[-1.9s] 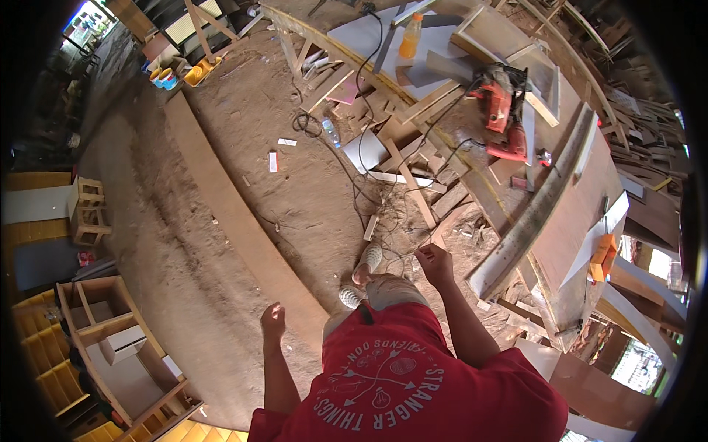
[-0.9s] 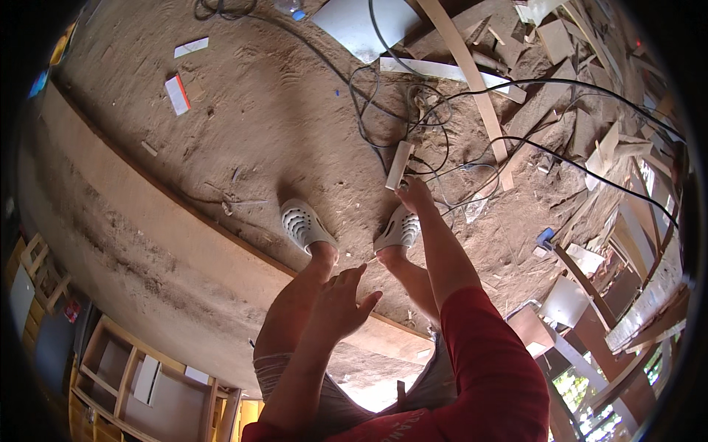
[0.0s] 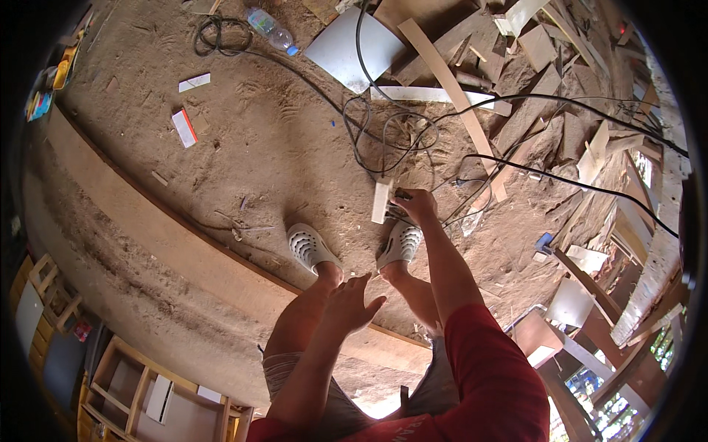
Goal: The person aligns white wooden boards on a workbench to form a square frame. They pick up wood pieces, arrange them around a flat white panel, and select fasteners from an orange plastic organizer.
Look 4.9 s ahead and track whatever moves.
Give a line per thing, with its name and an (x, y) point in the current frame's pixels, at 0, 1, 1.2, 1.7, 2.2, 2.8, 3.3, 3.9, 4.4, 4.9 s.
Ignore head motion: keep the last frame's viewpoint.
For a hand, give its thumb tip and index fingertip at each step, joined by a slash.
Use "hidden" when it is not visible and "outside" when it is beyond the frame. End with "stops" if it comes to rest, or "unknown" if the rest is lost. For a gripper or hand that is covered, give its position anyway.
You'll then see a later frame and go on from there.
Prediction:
left hand: (383, 299)/(366, 274) (300, 331)/(294, 314) (230, 336)/(228, 315) (233, 333)/(222, 305) (381, 428)/(358, 357) unknown
right hand: (392, 201)/(403, 192) (425, 342)/(439, 311) (454, 345)/(465, 327) (441, 350)/(443, 347) (469, 326)/(467, 319) (456, 386)/(450, 376) (383, 376)/(376, 371) (539, 387)/(535, 374) (598, 356)/(598, 346) (635, 330)/(636, 319)

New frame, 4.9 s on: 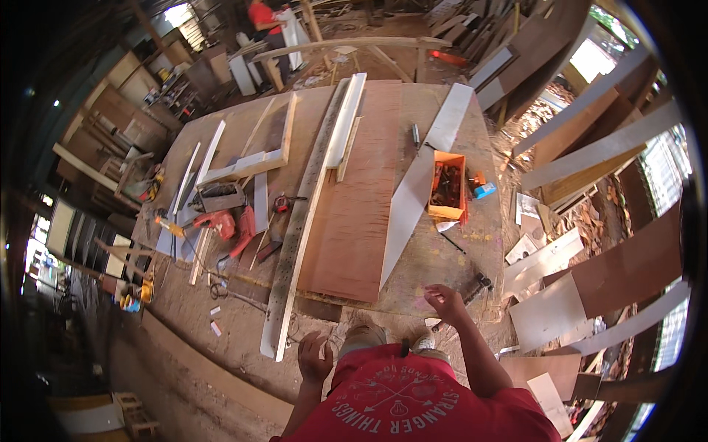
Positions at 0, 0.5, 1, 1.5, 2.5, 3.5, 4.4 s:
short white wooden board: (342, 133) (342, 133) (342, 133) (342, 133) (341, 135) (361, 173) (403, 244)
left hand: (327, 344)/(324, 338) (288, 234)/(286, 240) (305, 177)/(304, 175) (325, 169)/(332, 159) (345, 140)/(337, 122) (343, 201)/(345, 197) (271, 164)/(270, 168)
right hand: (426, 298)/(427, 289) (410, 262)/(412, 253) (382, 229)/(388, 217) (381, 231)/(387, 217) (380, 233)/(385, 218) (365, 199)/(367, 198) (401, 275)/(415, 267)

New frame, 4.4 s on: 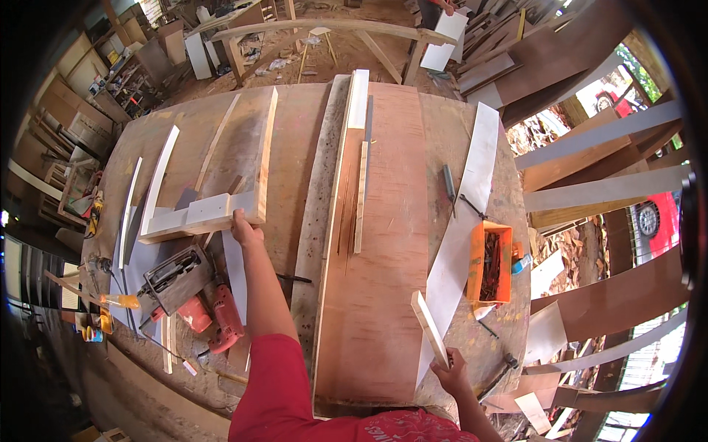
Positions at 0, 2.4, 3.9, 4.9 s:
short white wooden board: (430, 329) (592, 363) (528, 375) (457, 359)
U-shaped white wooden frame: (206, 210) (379, 306) (389, 345) (378, 331)
left hand: (238, 207)/(236, 209) (340, 375)/(338, 363) (412, 416)/(414, 402) (395, 411)/(393, 409)
right hand: (431, 365)/(443, 352) (575, 353)/(571, 350) (523, 387)/(525, 375) (464, 357)/(461, 343)

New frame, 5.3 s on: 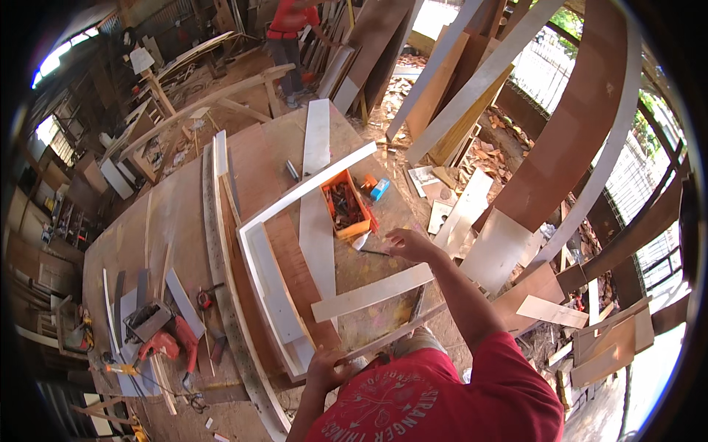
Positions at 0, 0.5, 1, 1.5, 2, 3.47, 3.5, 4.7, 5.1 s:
short white wooden board: (373, 293) (373, 293) (373, 293) (373, 293) (373, 293) (371, 308) (373, 312) (372, 290) (374, 293)
small white glue bottle: (361, 241) (361, 241) (361, 241) (361, 241) (363, 242) (374, 283) stops
left hand: (354, 364)/(346, 356) (359, 361)/(348, 355) (359, 361)/(348, 359) (367, 359)/(351, 356) (381, 340)/(370, 343) (363, 345)/(357, 349) (354, 352)/(348, 355) (331, 336)/(342, 339) (336, 336)/(346, 343)
right hand: (390, 250)/(390, 235) (497, 102)/(512, 96) (603, 196)/(610, 210) (431, 128)/(441, 102) (364, 242)/(356, 227) (387, 317)/(366, 299) (387, 320)/(366, 302) (389, 292)/(368, 280) (390, 295)/(369, 281)

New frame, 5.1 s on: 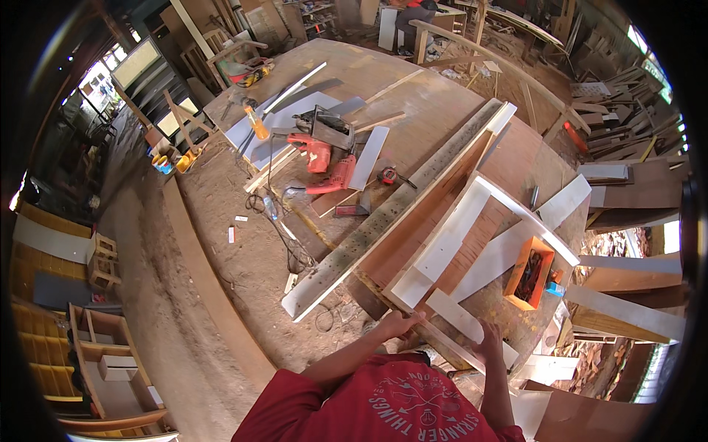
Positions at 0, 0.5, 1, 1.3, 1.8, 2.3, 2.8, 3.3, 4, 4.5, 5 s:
short white wooden board: (471, 328) (472, 328) (462, 337) (460, 336) (455, 343) (463, 335) (463, 337) (473, 335) (480, 335) (480, 348) (467, 346)
U-shaped white wooden frame: (446, 241) (444, 243) (446, 241) (445, 239) (443, 238) (441, 239) (442, 240) (449, 238) (445, 235) (447, 248) (440, 254)
left hand: (422, 315)/(413, 325) (391, 325)/(384, 331) (401, 299)/(396, 293) (405, 296)/(396, 270) (406, 295)/(387, 264) (399, 295)/(383, 265) (384, 278)/(369, 272) (380, 268)/(384, 276) (417, 250)/(417, 257) (424, 288)/(418, 279) (405, 294)/(400, 275)
right hand: (474, 342)/(480, 319) (443, 350)/(470, 315) (444, 347)/(458, 320) (438, 342)/(451, 315) (437, 330)/(443, 329) (440, 338)/(452, 313) (431, 344)/(446, 311) (449, 341)/(459, 309) (459, 340)/(467, 309) (457, 353)/(463, 323) (449, 351)/(456, 322)

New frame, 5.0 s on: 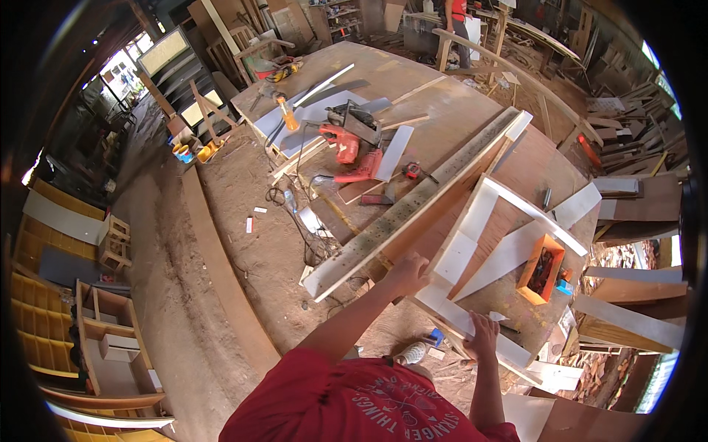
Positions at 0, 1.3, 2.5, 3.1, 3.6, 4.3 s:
short white wooden board: (485, 334) (419, 282) hidden hidden hidden hidden
red circular saw: (352, 130) (359, 134) (257, 269) (317, 300) (318, 289) (297, 240)
left hand: (428, 280)/(423, 263) (241, 217)/(243, 215) (330, 178)/(335, 173) (333, 157)/(341, 154) (333, 173)/(336, 172) (258, 150)/(260, 149)
right hand: (465, 343)/(473, 313) (353, 130)/(350, 132) (244, 258)/(250, 261) (311, 290)/(314, 293) (309, 273)/(312, 274) (272, 176)/(279, 177)

